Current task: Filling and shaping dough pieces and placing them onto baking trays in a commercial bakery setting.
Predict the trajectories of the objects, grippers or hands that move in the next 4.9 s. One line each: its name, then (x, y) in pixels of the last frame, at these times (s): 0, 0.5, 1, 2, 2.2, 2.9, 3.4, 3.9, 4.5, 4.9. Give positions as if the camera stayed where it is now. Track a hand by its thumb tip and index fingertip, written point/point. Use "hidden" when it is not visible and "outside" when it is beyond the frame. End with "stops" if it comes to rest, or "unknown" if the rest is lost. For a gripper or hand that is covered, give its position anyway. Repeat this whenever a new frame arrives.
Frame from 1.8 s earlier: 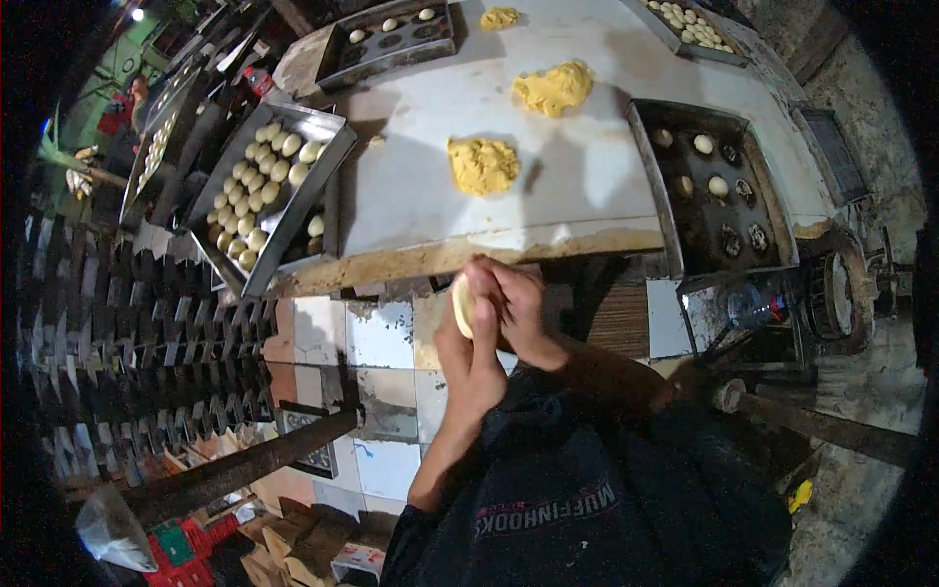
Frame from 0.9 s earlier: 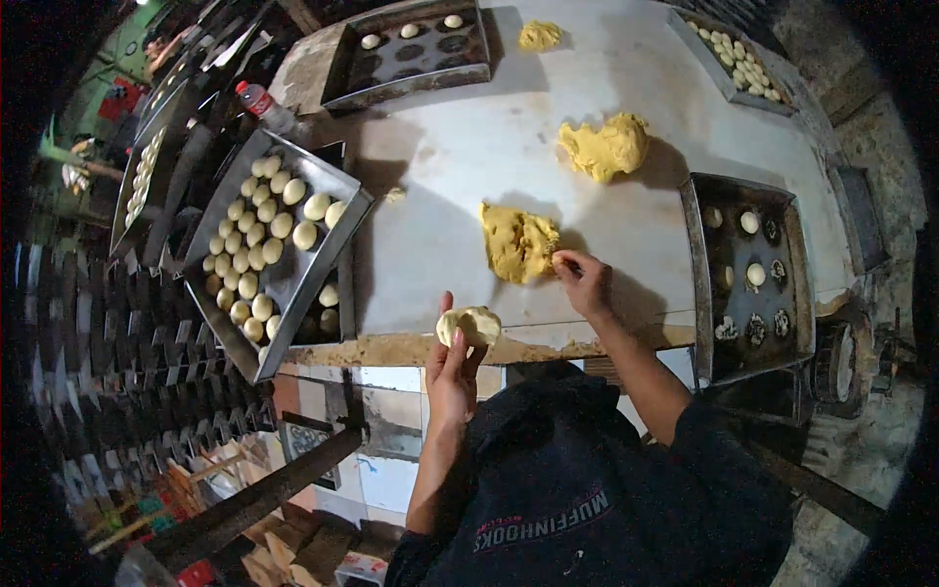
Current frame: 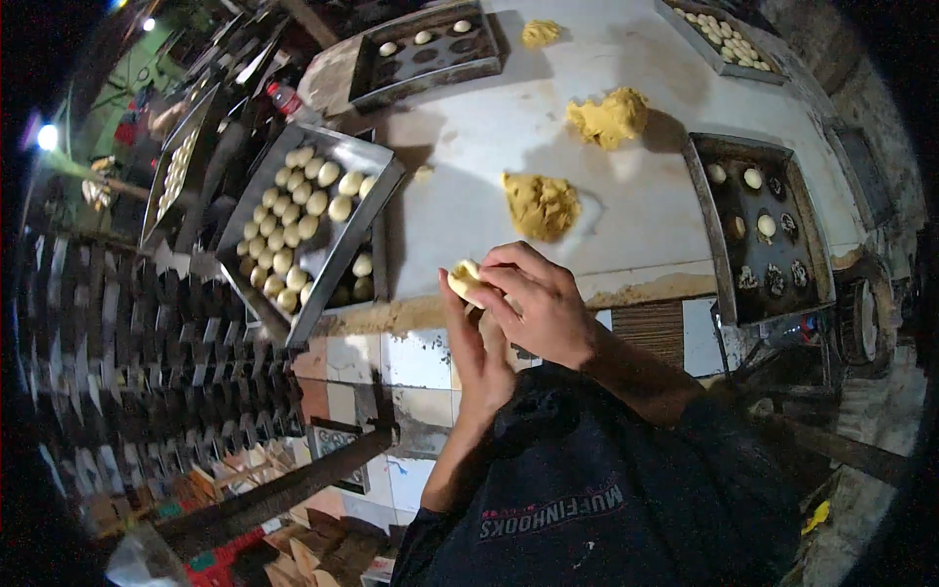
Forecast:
pale dough ball: (467, 280) (401, 506) (559, 471) (773, 276) (769, 275) (756, 273) (748, 272) stops
pale dough ball: hidden hidden hidden hidden hidden (299, 279) (600, 237) (639, 352) (467, 389) (503, 266)
left hand: (497, 313)/(436, 275) (434, 491)/(398, 482) (541, 499)/(573, 478) (753, 331)/(742, 301) (689, 300)/(674, 277) (303, 281)/(284, 287) (616, 290)/(534, 209) (653, 344)/(623, 286) (450, 387)/(473, 359) (491, 279)/(492, 256)
right hand: (482, 295)/(485, 276) (425, 503)/(404, 481) (580, 476)/(574, 465) (774, 285)/(768, 273) (731, 305)/(731, 277) (682, 243)/(678, 235) (608, 268)/(601, 238) (626, 320)/(613, 307) (550, 293)/(545, 278) (576, 221)/(574, 206)

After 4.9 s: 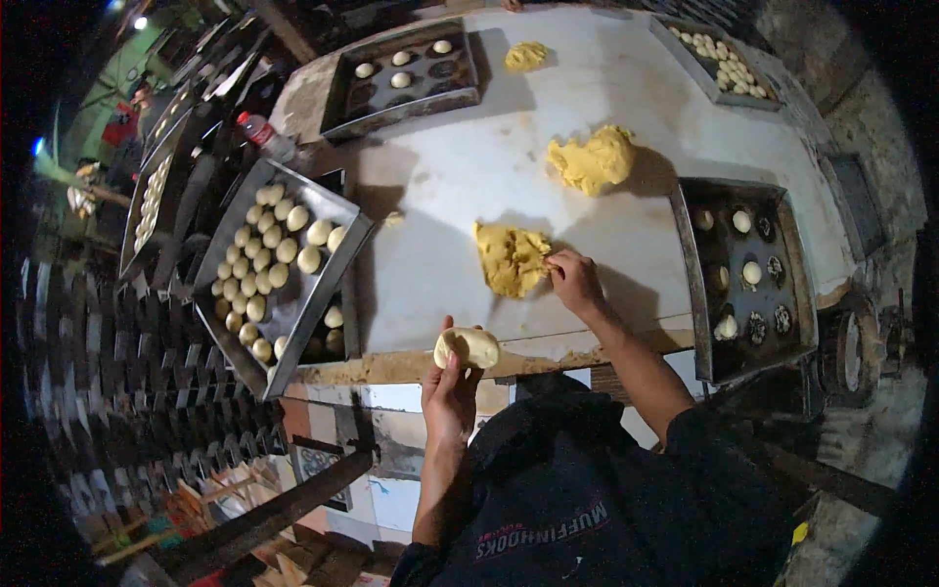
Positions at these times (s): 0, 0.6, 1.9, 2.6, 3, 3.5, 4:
pale dough ball: (467, 348) (493, 300) (529, 545) (744, 375) (752, 316) (758, 321) (758, 321)
pinch of yellow filling: (549, 260) (495, 298) hidden hidden hidden hidden hidden
left hand: (456, 354)/(459, 324) (482, 306)/(481, 283) (534, 571)/(529, 537) (736, 376)/(732, 367) (704, 373)/(700, 345) (309, 352)/(297, 344) (291, 353)/(272, 348)
right hand: (552, 269)/(551, 254) (522, 306)/(522, 277) (551, 549)/(554, 545) (770, 397)/(780, 367) (742, 330)/(751, 302) (711, 324)/(714, 312) (621, 331)/(623, 318)

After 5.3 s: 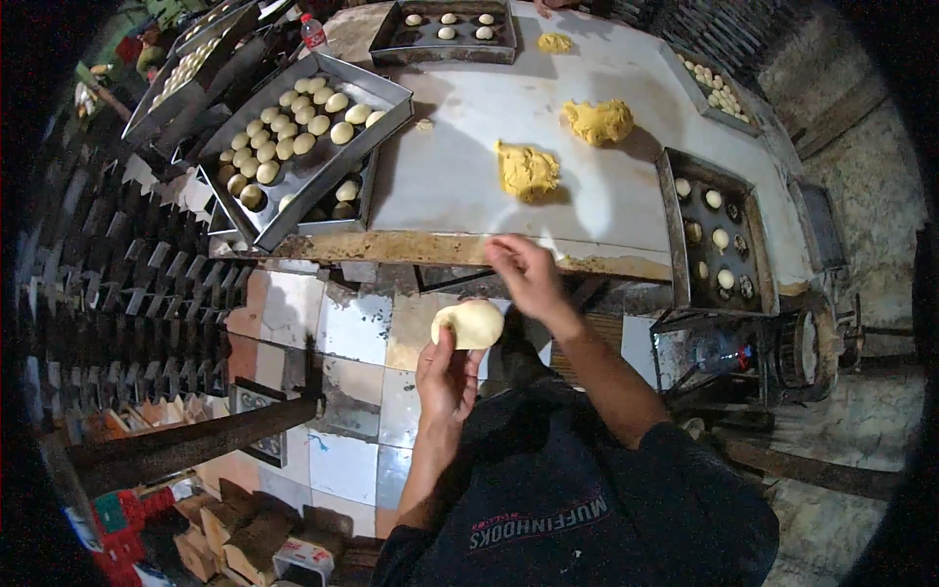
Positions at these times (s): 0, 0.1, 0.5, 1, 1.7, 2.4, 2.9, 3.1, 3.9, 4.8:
pale dough ball: (468, 324) (453, 314) (479, 241) (502, 211) (390, 313) (483, 381) (675, 267) (691, 267) (749, 249) (745, 243)
pinch of yellow filling: hidden hidden (549, 196) (526, 184) (389, 310) hidden hidden hidden hidden hidden
left hand: (434, 326)/(460, 315) (425, 313)/(449, 294) (475, 221)/(487, 211) (521, 193)/(521, 194) (409, 324)/(385, 259) (476, 409)/(512, 393) (743, 244)/(728, 248) (697, 259)/(690, 257) (517, 210)/(509, 204) (552, 209)/(546, 163)
right hand: (493, 256)/(491, 253) (521, 250)/(519, 246) (541, 197)/(549, 188) (543, 197)/(537, 180) (428, 299)/(426, 264) (526, 395)/(520, 359) (733, 277)/(732, 256) (752, 257)/(756, 232) (759, 239)/(763, 231) (568, 218)/(555, 219)

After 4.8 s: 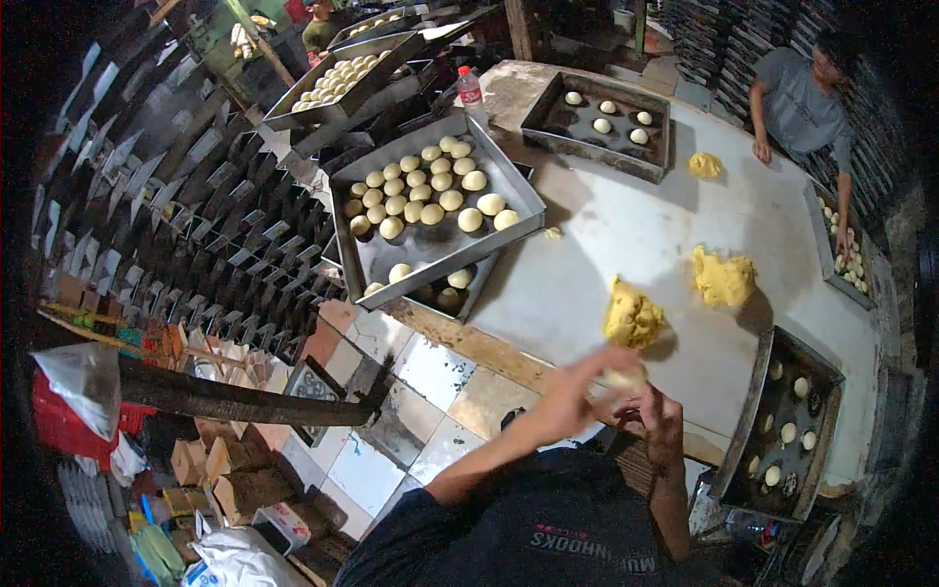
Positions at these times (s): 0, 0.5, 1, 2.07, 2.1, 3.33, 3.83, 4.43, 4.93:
pale dough ball: (619, 384) (690, 439) (499, 441) (597, 339) (595, 338) (425, 484) (696, 504) (755, 503) (786, 470)
left hand: (622, 395)/(633, 354) (687, 457)/(692, 415) (501, 447)/(517, 440) (608, 340)/(610, 332) (612, 340)/(614, 332) (440, 504)/(428, 466) (716, 542)/(719, 465) (763, 512)/(762, 504) (720, 473)/(721, 450)
right hand: (638, 399)/(630, 388) (712, 437)/(705, 417) (518, 418)/(510, 403) (631, 352)/(634, 326) (623, 357)/(629, 327) (422, 511)/(422, 496) (703, 542)/(742, 528) (782, 513)/(792, 499) (772, 480)/(794, 458)

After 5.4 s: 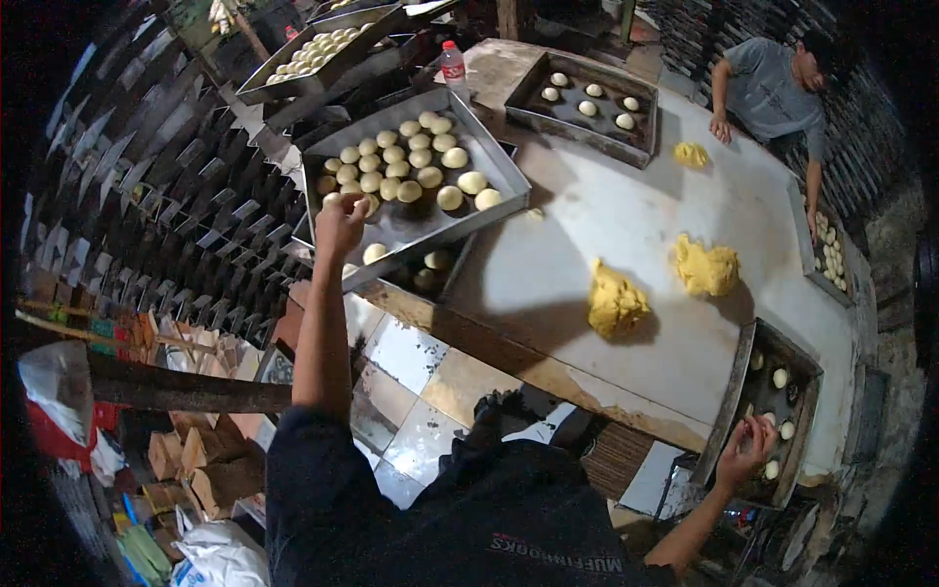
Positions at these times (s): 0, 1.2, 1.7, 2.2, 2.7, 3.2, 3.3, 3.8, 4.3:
pale dough ball: (364, 205) (676, 470) (500, 456) (486, 382) (564, 332) (591, 321) (572, 324) (379, 465) (400, 510)
pinch of yellow filling: hidden hidden hidden hidden (648, 313) (595, 323) (572, 326) hidden hidden
left hand: (372, 205)/(364, 208) (674, 483)/(683, 444) (497, 457)/(513, 449) (473, 380)/(485, 352) (559, 324)/(566, 317) (583, 321)/(582, 294) (573, 343)/(560, 301) (380, 489)/(383, 438) (383, 519)/(420, 487)
right hand: (749, 427)/(756, 420) (678, 470)/(681, 444) (522, 425)/(510, 408) (631, 330)/(638, 317) (653, 317)/(648, 309) (615, 337)/(613, 323) (592, 342)/(593, 328) (399, 469)/(401, 447) (421, 516)/(423, 502)

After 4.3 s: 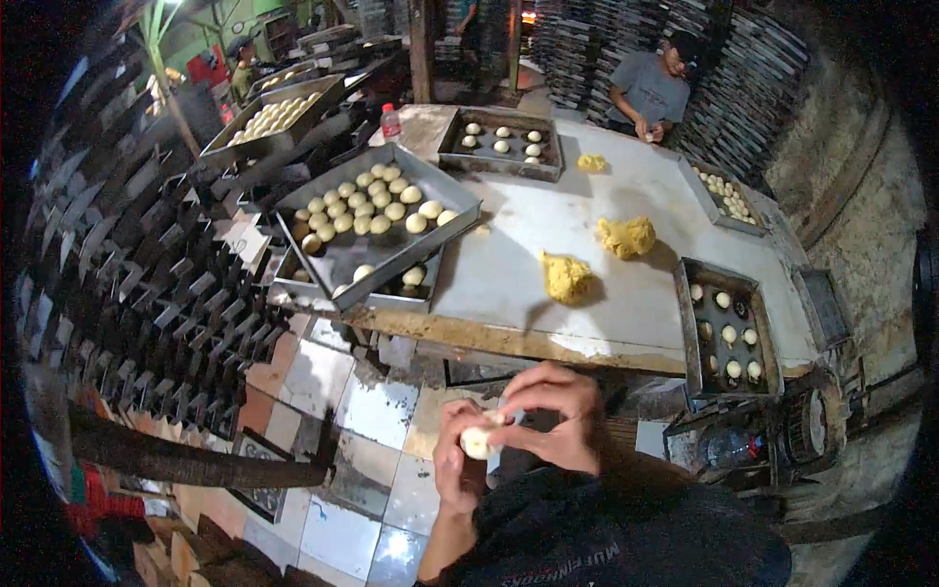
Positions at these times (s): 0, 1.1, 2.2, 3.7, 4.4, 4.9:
pale dough ball: (478, 437) (775, 328) (736, 310) hidden hidden hidden
left hand: (466, 453)/(487, 414) (789, 351)/(775, 311) (612, 384)/(601, 369) (279, 413)/(287, 412) (128, 249)/(114, 246) (125, 225)/(112, 217)
right hand: (501, 434)/(500, 412) (785, 340)/(777, 331) (733, 317)/(738, 299) (139, 248)/(134, 242) unknown

